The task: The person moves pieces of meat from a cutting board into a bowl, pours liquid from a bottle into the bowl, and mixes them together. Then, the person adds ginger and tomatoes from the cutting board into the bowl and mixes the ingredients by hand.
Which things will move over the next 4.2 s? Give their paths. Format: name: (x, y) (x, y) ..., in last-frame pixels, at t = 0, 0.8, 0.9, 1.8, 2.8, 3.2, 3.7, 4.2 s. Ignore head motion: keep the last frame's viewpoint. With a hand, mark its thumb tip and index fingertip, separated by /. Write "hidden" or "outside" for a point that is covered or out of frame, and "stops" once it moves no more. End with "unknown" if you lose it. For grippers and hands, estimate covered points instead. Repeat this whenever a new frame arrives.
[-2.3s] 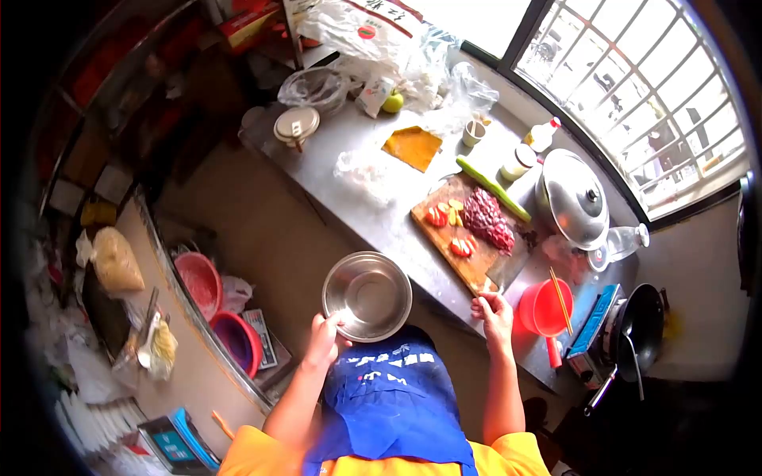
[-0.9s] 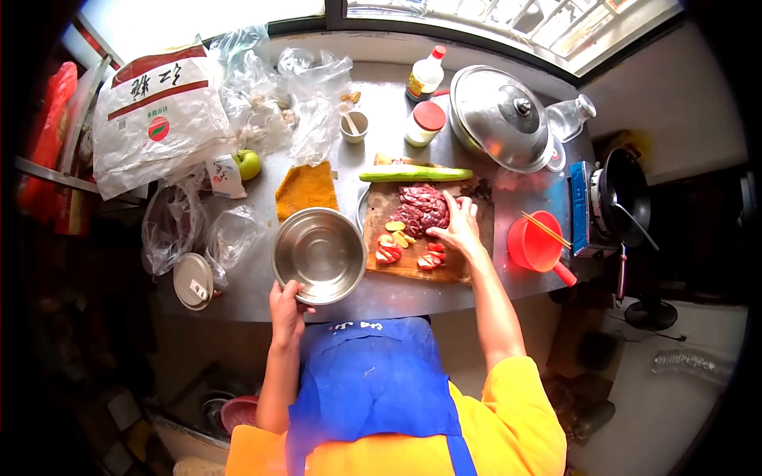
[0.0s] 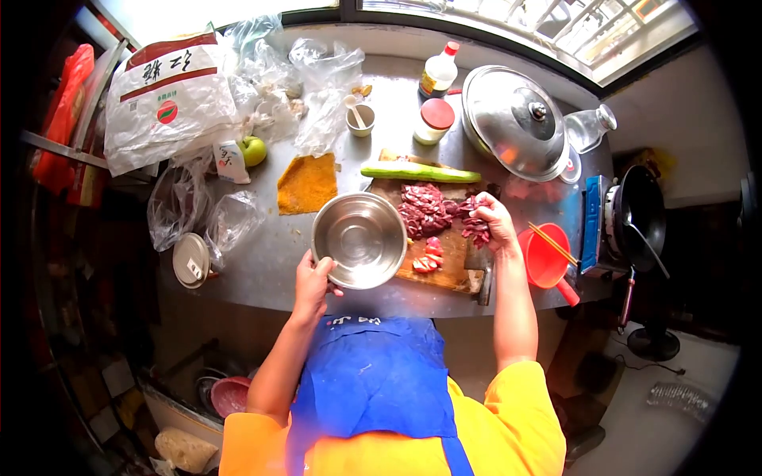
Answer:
stainless steel bowl: (358, 240) (351, 248) (340, 249) (327, 252) (366, 240) (383, 236) (335, 253) (328, 255)
handful of raw meat slices: (475, 221) (321, 261) (321, 261) (321, 261) (321, 261) hidden hidden hidden
handful of raw meat slices: (423, 205) (423, 205) (423, 205) (416, 216) (471, 210) (379, 236) hidden hidden
left hand: (332, 261)/(332, 251) (326, 271)/(326, 259) (317, 275)/(317, 264) (305, 279)/(304, 265) (340, 261)/(339, 248) (357, 255)/(356, 239) (310, 277)/(309, 263) (305, 281)/(303, 269)
right hand: (471, 211)/(477, 204) (433, 226)/(431, 206) (440, 225)/(429, 197) (430, 217)/(415, 204) (472, 197)/(474, 189) (382, 244)/(385, 227) (435, 219)/(446, 183) (437, 219)/(435, 202)

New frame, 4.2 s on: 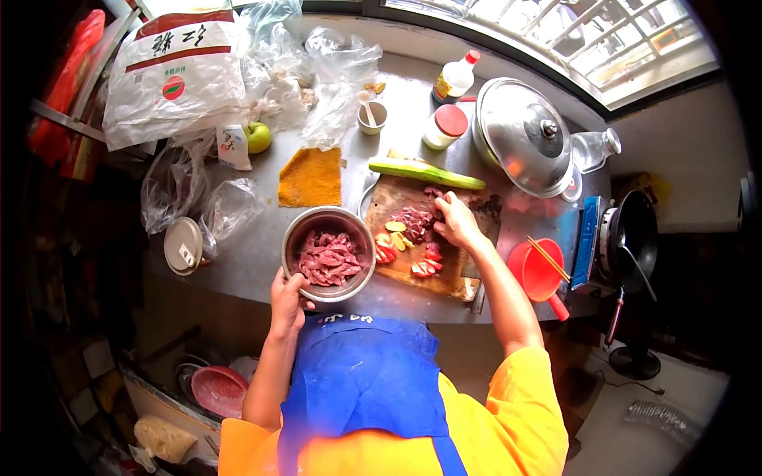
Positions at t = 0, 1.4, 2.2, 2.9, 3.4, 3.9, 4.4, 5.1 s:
stainless steel bowl: (329, 253) (314, 254) (312, 258) (319, 254) (339, 254) (355, 255) (351, 257) (301, 263)
handful of raw meat slices: (413, 221) (412, 228) (424, 225) (436, 230) (447, 227) (459, 221) hidden hidden
left hand: (303, 278)/(301, 266) (291, 278)/(289, 267) (291, 284)/(289, 273) (297, 279)/(295, 268) (311, 274)/(311, 262) (327, 272)/(325, 256) (320, 275)/(321, 260) (283, 288)/(282, 278)
right hand: (439, 226)/(439, 209) (425, 237)/(402, 212) (427, 224)/(420, 215) (441, 228)/(434, 219) (454, 228)/(457, 219) (455, 232)/(452, 223) (413, 241)/(414, 224) (451, 230)/(454, 226)

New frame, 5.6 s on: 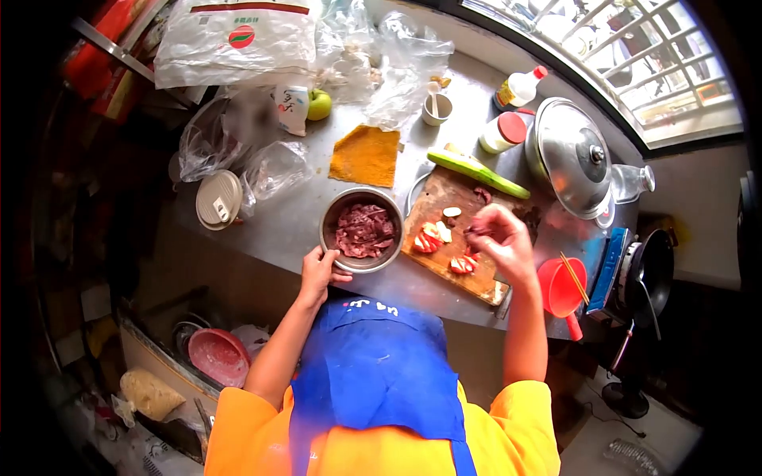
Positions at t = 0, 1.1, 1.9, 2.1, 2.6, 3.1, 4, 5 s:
left hand: (336, 250)/(340, 250) (305, 252)/(307, 247) stops
right hand: (470, 238)/(477, 226) (467, 237)/(468, 233) (476, 224)/(481, 221) (470, 224)/(487, 219) (475, 224)/(479, 219) (435, 234)/(435, 221) (499, 230)/(503, 228) (456, 212)/(462, 209)

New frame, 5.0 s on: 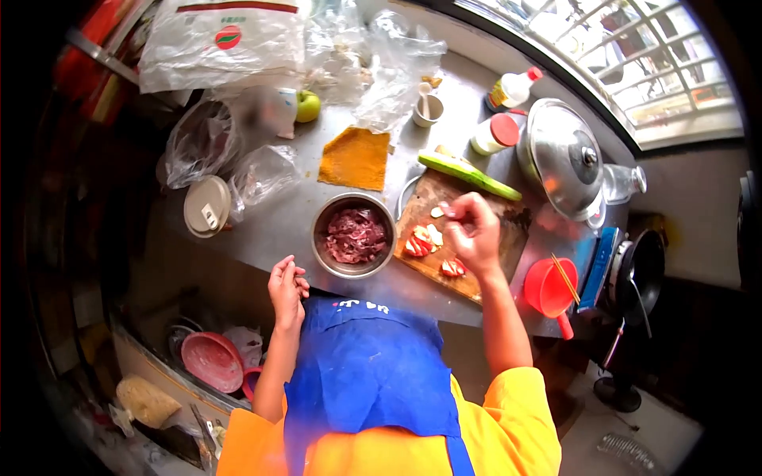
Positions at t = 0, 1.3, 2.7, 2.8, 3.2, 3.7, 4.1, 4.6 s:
right hand: (449, 218)/(455, 215) (491, 215)/(493, 214) (487, 226)/(488, 223) (488, 228)/(488, 224) (481, 224)/(485, 218) (485, 227)/(489, 220) (485, 226)/(487, 219) (495, 224)/(500, 225)

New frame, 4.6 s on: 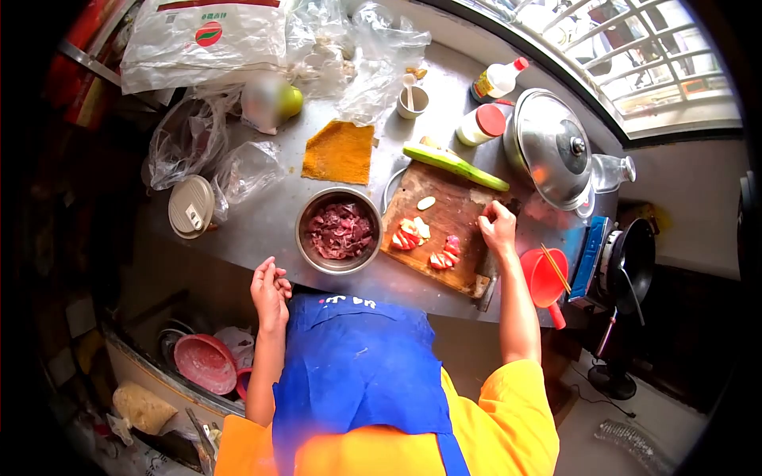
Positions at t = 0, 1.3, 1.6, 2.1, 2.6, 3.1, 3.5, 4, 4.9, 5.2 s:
yellow ginger slices: (417, 227) (417, 227) (417, 227) (417, 227) (417, 227) (417, 227) (417, 227) (417, 227) (425, 230) (435, 227)
left hand: (269, 264)/(272, 258) (269, 263)/(272, 257) (273, 262)/(275, 256) (268, 266)/(271, 260) (271, 264)/(273, 258) (271, 266)/(274, 260) (269, 266)/(272, 260) (262, 264)/(268, 259) (255, 255)/(261, 251) (257, 261)/(262, 256)
right hand: (484, 215)/(488, 216) (475, 218)/(481, 215) (418, 240)/(430, 236) (454, 235)/(459, 234) (466, 238)/(466, 236) (456, 233)/(462, 231) (413, 240)/(424, 233) (376, 244)/(383, 251) (425, 243)/(419, 220) (435, 230)/(437, 224)

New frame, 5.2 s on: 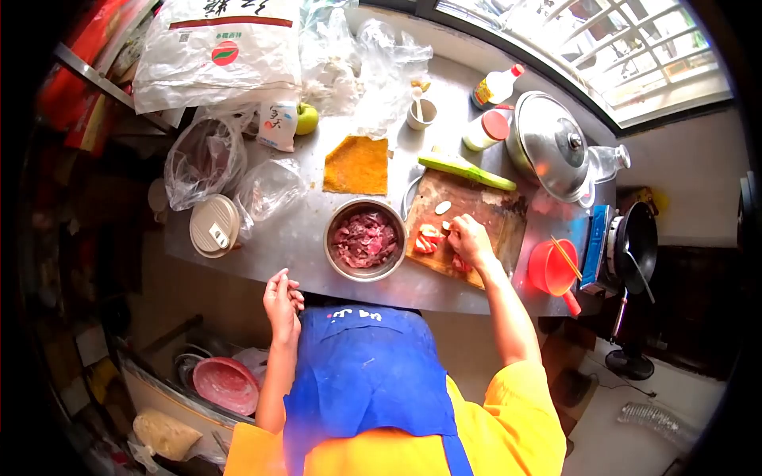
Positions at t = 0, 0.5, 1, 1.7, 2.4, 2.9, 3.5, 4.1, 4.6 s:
yellow ginger slices: (450, 230) (464, 231) (370, 237) stops
left hand: (282, 275)/(287, 270) (288, 276)/(292, 271) (287, 275)/(291, 271) (275, 288)/(281, 283) (245, 332)/(238, 338) (189, 306)/(195, 306) (150, 305)/(150, 305) (116, 68)/(117, 65) (180, 21)/(175, 19)
right hand: (452, 232)/(454, 225) (465, 228)/(464, 223) (382, 238)/(379, 227) (388, 244)/(394, 254) (399, 294)/(395, 279) (337, 302)/(339, 310) (279, 290)/(280, 301) (287, 282)/(297, 254) (294, 288)/(303, 278)

